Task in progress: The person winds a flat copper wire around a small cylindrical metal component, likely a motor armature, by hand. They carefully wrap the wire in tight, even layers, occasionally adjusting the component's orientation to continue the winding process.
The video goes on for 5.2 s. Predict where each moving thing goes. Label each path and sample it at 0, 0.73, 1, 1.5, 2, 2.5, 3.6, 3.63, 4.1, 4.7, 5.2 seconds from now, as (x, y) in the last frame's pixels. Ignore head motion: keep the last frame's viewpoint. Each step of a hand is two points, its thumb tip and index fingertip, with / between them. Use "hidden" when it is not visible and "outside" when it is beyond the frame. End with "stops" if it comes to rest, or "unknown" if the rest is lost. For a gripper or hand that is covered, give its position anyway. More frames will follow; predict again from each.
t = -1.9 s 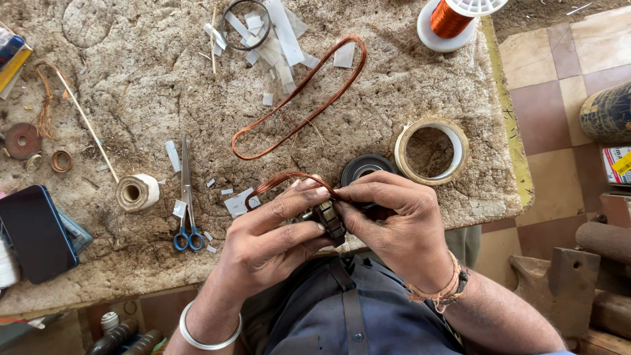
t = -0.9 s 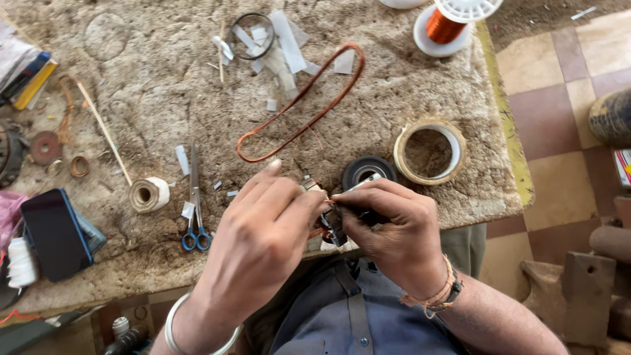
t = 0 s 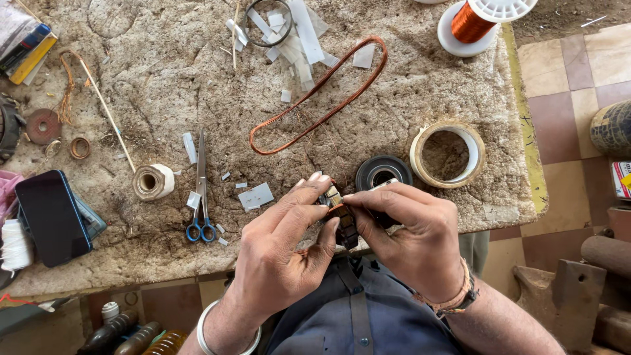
copper wire coil: (334, 209) (345, 214) (345, 214) (347, 213) hidden hidden hidden hidden (304, 256) (332, 239) (354, 225)
left hand: (335, 221)/(325, 206) (341, 222)/(333, 210) (341, 224)/(333, 210) (338, 217)/(331, 211) (334, 217)/(333, 210) (337, 225)/(332, 212) (339, 239)/(334, 218) (339, 239)/(334, 219) (336, 230)/(330, 216) (326, 227)/(325, 213) (331, 226)/(330, 212)
right hand: (358, 214)/(352, 194) (362, 214)/(358, 204) (368, 215)/(360, 203) (360, 217)/(359, 210) (363, 224)/(363, 210) (360, 226)/(360, 212) (361, 229)/(361, 213) (361, 228)/(362, 213) (362, 232)/(362, 218) (359, 229)/(356, 215) (370, 229)/(368, 219)

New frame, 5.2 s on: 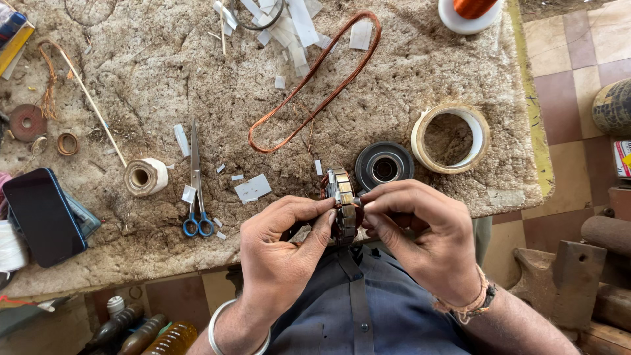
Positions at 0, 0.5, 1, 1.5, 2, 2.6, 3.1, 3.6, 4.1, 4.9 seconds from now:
slotted metal motor armature with shaft: (342, 205) (340, 205) (321, 202) (326, 202) (341, 199) (355, 191) (356, 189) (356, 186) (349, 188) (347, 188)
copper wire coil: (356, 215) (344, 216) (332, 217) (337, 214) (325, 216) (344, 205) (340, 207) (327, 223) (323, 229) (329, 242)
round black bearing housing: (385, 168) (385, 168) (376, 164) (393, 179) stops
left hand: (332, 217)/(330, 202) (328, 220)/(327, 202) (306, 213)/(303, 198) (309, 211)/(306, 197) (327, 206)/(327, 192) (344, 200)/(349, 191) (333, 215)/(333, 199) (308, 231)/(304, 221) (310, 244)/(300, 236) (349, 273)/(341, 261)
right hand: (372, 218)/(370, 208) (375, 236)/(362, 220) (399, 220)/(375, 144) (381, 213)/(383, 131) (391, 208)/(396, 188) (352, 218)/(372, 196) (358, 212)/(377, 198) (357, 212)/(378, 194) (343, 225)/(348, 190) (341, 230)/(338, 215)

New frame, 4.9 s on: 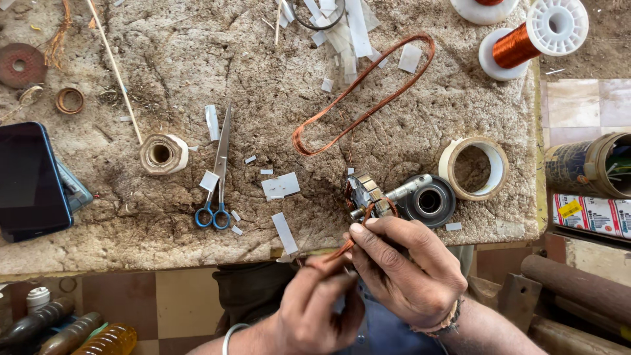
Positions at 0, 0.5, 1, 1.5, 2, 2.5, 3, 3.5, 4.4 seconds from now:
copper wire coil: (339, 249) (328, 223) (322, 219) (357, 198) (349, 199) (380, 187) (379, 187) (373, 193) (368, 203)
left hand: (349, 282)/(348, 270) (353, 240)/(367, 220) (353, 235)/(361, 220) (359, 237)/(372, 219) (359, 232)/(365, 222) (359, 230)/(371, 215) (362, 234)/(372, 216) (363, 238)/(369, 223) (356, 243)/(371, 231)
right hand: (355, 239)/(359, 223) (360, 238)/(370, 229) (345, 243)/(358, 234) (381, 235)/(386, 230) (378, 238)/(376, 221) (403, 228)/(411, 216) (400, 220)/(400, 211) (393, 226)/(394, 217) (387, 235)/(387, 223)

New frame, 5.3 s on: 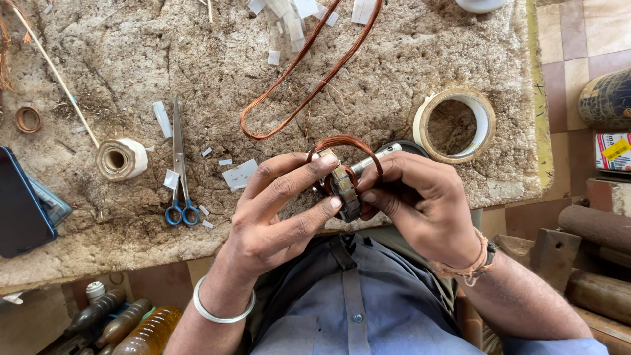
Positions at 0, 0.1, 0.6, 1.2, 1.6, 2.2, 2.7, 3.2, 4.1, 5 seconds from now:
slotted metal motor armature with shaft: (341, 187) (341, 187) (343, 190) (343, 194) (337, 195) (332, 194) (334, 192) (341, 201) (331, 193) (338, 193)
copper wire coil: (346, 158) (346, 156) (339, 160) (332, 164) (321, 172) (315, 175) (316, 175) (324, 184) (338, 202) (338, 194)
left hand: (331, 211)/(339, 202) (332, 212)/(340, 201) (327, 216)/(340, 207) (327, 226)/(333, 209) (329, 214)/(327, 208) (324, 206)/(317, 203) (322, 205)/(310, 200) (344, 206)/(348, 194) (328, 218)/(329, 185) (333, 204)/(327, 193)
right hand: (367, 194)/(365, 186) (366, 195)/(362, 182) (366, 188)/(363, 178) (361, 189)/(359, 183) (355, 194)/(354, 190) (351, 201)/(356, 199) (356, 202)/(358, 199) (352, 205)/(353, 196) (357, 208)/(357, 193) (357, 195)/(354, 183)

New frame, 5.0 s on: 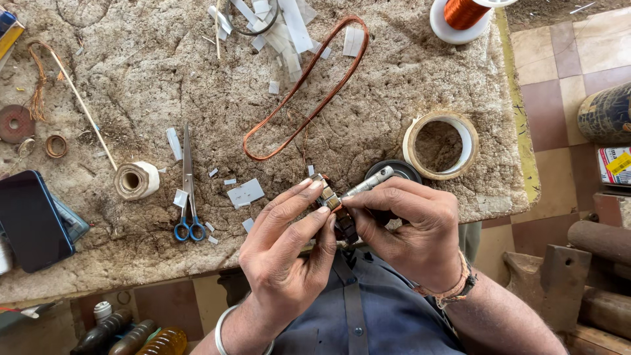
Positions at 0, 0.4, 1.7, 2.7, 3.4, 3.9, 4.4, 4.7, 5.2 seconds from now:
copper wire coil: (335, 208) (337, 207) (340, 227) (338, 218) (340, 217) (336, 215) (342, 212) (341, 213) hidden
left hand: (331, 218)/(325, 207) (333, 222)/(332, 205) (339, 240)/(328, 227) (331, 222)/(326, 209) (334, 215)/(324, 209) (330, 219)/(321, 208) (333, 212)/(324, 204) (329, 222)/(328, 208) (336, 209)/(334, 205)
right hand: (354, 209)/(350, 197) (353, 219)/(351, 202) (352, 228)/(354, 211) (353, 221)/(358, 207) (351, 222)/(356, 209) (350, 220)/(353, 206) (353, 221)/(359, 205) (353, 222)/(356, 207) (355, 217)/(362, 203)

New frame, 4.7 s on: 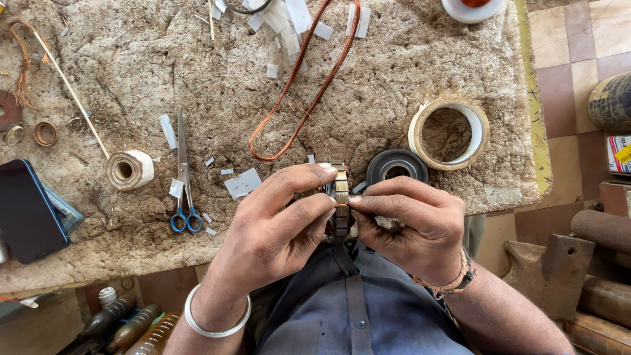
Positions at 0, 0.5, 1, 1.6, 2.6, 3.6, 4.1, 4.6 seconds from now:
slotted metal motor armature with shaft: (339, 201) (345, 201) (344, 200) (345, 199) (348, 197) (352, 190) (360, 190) (370, 186)
copper wire coil: (342, 205) hidden hidden hidden (327, 201) (325, 201) (346, 200) (350, 201)
left hand: (330, 214)/(329, 200) (337, 201)/(336, 197) (337, 204)/(334, 201) (338, 206)/(333, 197) (343, 206)/(336, 202) (336, 221)/(314, 175) (333, 216)/(315, 196) (313, 215)/(309, 214)
right hand: (355, 215)/(358, 199) (357, 209)/(364, 194) (360, 208)/(365, 194) (365, 209)/(368, 187) (373, 202)/(370, 189) (363, 214)/(350, 188) (381, 205)/(366, 178) (395, 199)/(382, 177)

